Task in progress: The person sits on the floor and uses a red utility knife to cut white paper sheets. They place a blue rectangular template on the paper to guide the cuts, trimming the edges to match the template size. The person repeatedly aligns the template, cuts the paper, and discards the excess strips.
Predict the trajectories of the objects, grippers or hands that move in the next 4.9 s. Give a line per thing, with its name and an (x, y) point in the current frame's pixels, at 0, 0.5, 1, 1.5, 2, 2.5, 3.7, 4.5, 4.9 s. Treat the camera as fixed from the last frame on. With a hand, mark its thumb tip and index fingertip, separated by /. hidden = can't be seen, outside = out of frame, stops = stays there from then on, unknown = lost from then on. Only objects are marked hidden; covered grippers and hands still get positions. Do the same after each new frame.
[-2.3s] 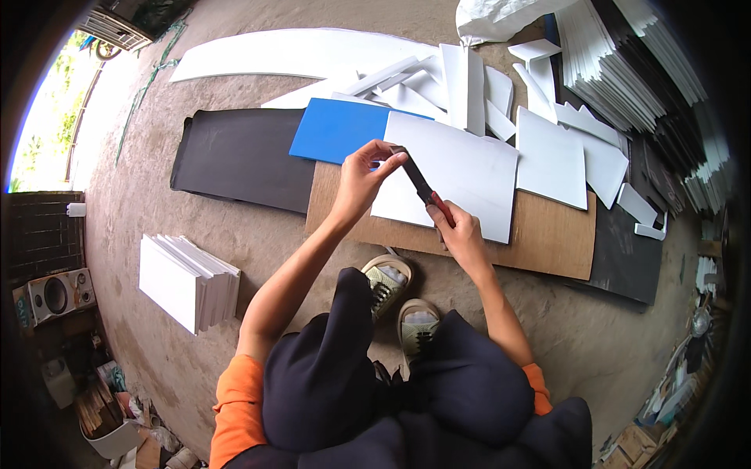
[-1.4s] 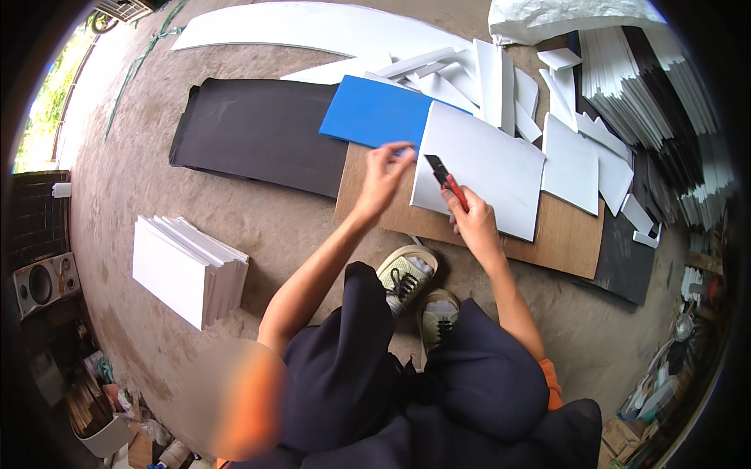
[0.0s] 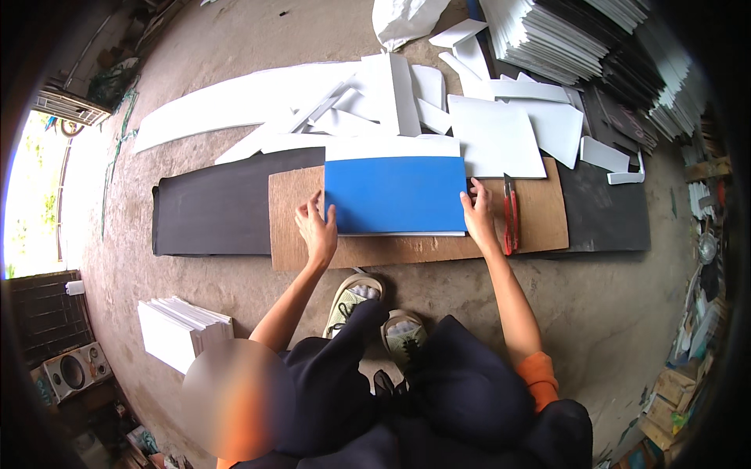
blue rectangular template: (395, 195) (391, 191) (380, 197) (382, 197) (329, 183) (335, 207) (372, 194) stops
white foam sheet: (394, 152) (389, 143) (378, 167) (383, 179) (404, 166) (392, 207) (417, 184) (423, 184) (417, 185)
left hand: (331, 204)/(316, 190) (324, 176)/(315, 169) (312, 201)/(297, 181) (324, 209)/(293, 189) (321, 152)/(321, 124) (350, 179)/(347, 151) (345, 186)/(326, 166) (355, 190)/(333, 164) (365, 268)/(333, 213)
right hand: (464, 194)/(474, 180) (461, 176)/(460, 175) (439, 196)/(467, 182) (443, 205)/(463, 190) (475, 172)/(505, 136) (387, 181)/(384, 149) (400, 193)/(412, 168) (404, 194)/(416, 163) (401, 194)/(412, 162)

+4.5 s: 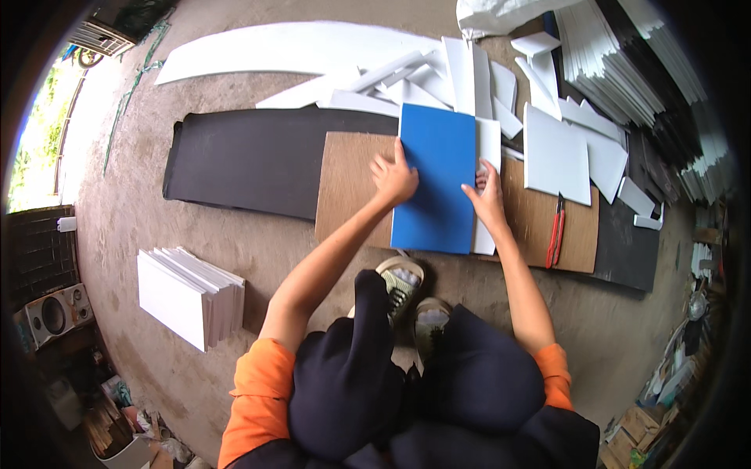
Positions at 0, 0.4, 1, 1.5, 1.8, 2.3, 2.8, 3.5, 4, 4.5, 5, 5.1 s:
red utility knife: (556, 232) (556, 232) (556, 232) (556, 232) (556, 232) (556, 232) (556, 232) (530, 204) (481, 155) (486, 215) (487, 225) (486, 218)
blue rectangular template: (435, 178) (434, 179) (433, 178) (433, 178) (433, 177) (433, 184) (435, 194) (430, 189) (432, 191) (434, 193) (438, 189) (436, 184)
left hand: (414, 171)/(396, 138) (413, 254)/(395, 191) (412, 250)/(396, 190) (409, 250)/(397, 191) (423, 205)/(396, 164) (434, 129)/(417, 111) (455, 182)/(459, 152) (442, 233)/(448, 167) unknown
right hand: (464, 187)/(483, 160) (461, 186)/(479, 158) (458, 184)/(477, 152) (458, 186)/(476, 153) (459, 187)/(474, 153) (460, 194)/(477, 159) (494, 203)/(509, 182) (517, 211)/(529, 200) (476, 159)/(482, 142) (484, 222)/(488, 200) (483, 231)/(489, 211) (484, 224)/(489, 205)

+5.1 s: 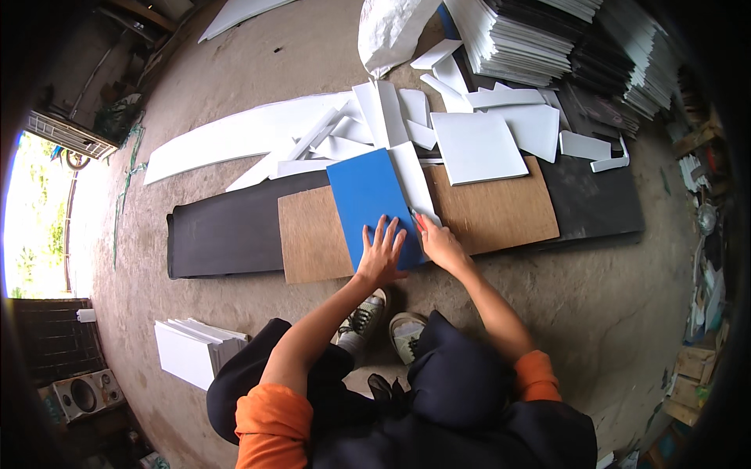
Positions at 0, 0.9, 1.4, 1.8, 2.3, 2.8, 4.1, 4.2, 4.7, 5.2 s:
red utility knife: (421, 225) (440, 253) (447, 210) (410, 169) (406, 174) (405, 176) (416, 218) (415, 217) (418, 219) (411, 192)
blue rectangular template: (373, 212) (373, 194) (371, 196) (373, 204) (379, 223) (378, 228) (379, 228) (377, 227) (380, 225) (377, 200)
white foam sheet: (413, 193) (413, 182) (410, 180) (405, 179) (420, 199) (419, 201) (417, 200) (415, 198) (418, 197) (413, 174)
left hand: (405, 273)/(403, 230) (407, 249)/(402, 207) (400, 205)/(386, 187) (374, 146)/(360, 135) (380, 165)/(375, 157) (396, 176)/(376, 161) (391, 178)/(383, 169) (393, 198)/(384, 184) (407, 246)/(392, 222) (404, 260)/(396, 206)
right hand: (424, 232)/(427, 214) (444, 262)/(444, 245) (450, 221)/(450, 204) (411, 181)/(416, 167) (409, 187)/(414, 172) (407, 192)/(413, 174) (422, 231)/(424, 217) (422, 230)/(424, 218) (421, 229)/(423, 219) (413, 201)/(416, 197)

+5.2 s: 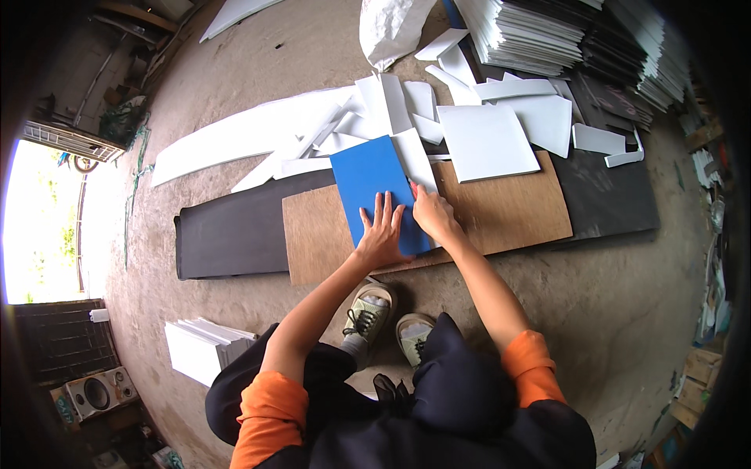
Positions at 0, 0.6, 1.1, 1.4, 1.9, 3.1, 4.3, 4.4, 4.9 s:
red utility knife: (415, 191) (412, 184) (413, 185) (411, 184) (415, 194) (445, 247) (458, 149) (469, 134) (488, 114)
blue rectangular template: (381, 199) (379, 195) (378, 195) (378, 195) hidden (374, 180) (300, 201) stops
white foam sheet: (418, 171) (415, 167) (414, 166) (414, 166) hidden (416, 165) (395, 164) (381, 142) (278, 116)
right hand: (418, 200)/(422, 195) (414, 193)/(419, 186) (416, 194)/(419, 187) (416, 193)/(418, 186) (418, 203)/(422, 197) (452, 257)/(454, 250) (441, 154)/(458, 140) (446, 129)/(465, 118) (444, 64)/(440, 68)

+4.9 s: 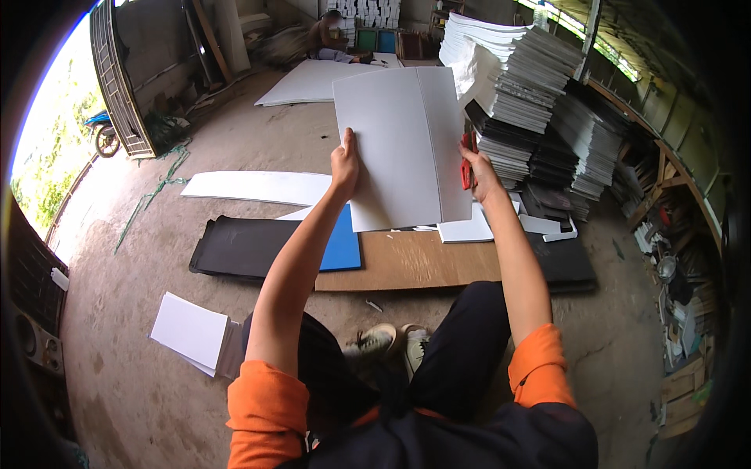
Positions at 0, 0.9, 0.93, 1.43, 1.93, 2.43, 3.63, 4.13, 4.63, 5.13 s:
red utility knife: (467, 162) (453, 192) (456, 193) (475, 210) (472, 203) (443, 215) (430, 211) (432, 218) (429, 214) (431, 222)
white foam sheet: (402, 148) (390, 207) (391, 208) (417, 215) (414, 225) (403, 221) stops
left hand: (348, 130)/(355, 160) (389, 184)/(373, 183) (393, 186)/(376, 185) (421, 197)/(422, 190) (420, 195)/(424, 190) (423, 195)/(420, 191) (414, 199)/(416, 193) (417, 198)/(415, 191) (427, 196)/(418, 189) (428, 196)/(418, 192)
right hand: (457, 144)/(454, 148) (445, 198)/(450, 199) (449, 197)/(453, 199) (476, 217)/(474, 212) (473, 207)/(480, 215) (439, 225)/(445, 227) (431, 223)/(436, 221) (434, 233)/(441, 225) (433, 224)/(436, 224) (432, 230)/(438, 233)

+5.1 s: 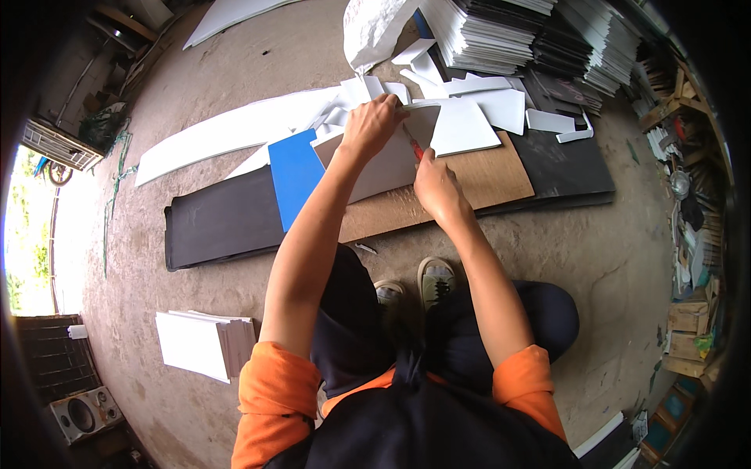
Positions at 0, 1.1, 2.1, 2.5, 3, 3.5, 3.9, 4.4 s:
red utility knife: (418, 151) (412, 152) (418, 160) (414, 157) (408, 156) (412, 164) (409, 171) (418, 188)
left hand: (407, 115)/(392, 110) (405, 130)/(392, 122) (408, 132)/(394, 118) stops
right hand: (421, 165)/(430, 165) (414, 162)/(422, 161) (420, 167)/(429, 172) (414, 161)/(423, 167) (409, 159)/(415, 163) (415, 172)/(423, 174) (408, 175)/(414, 176) (407, 177)/(414, 171)

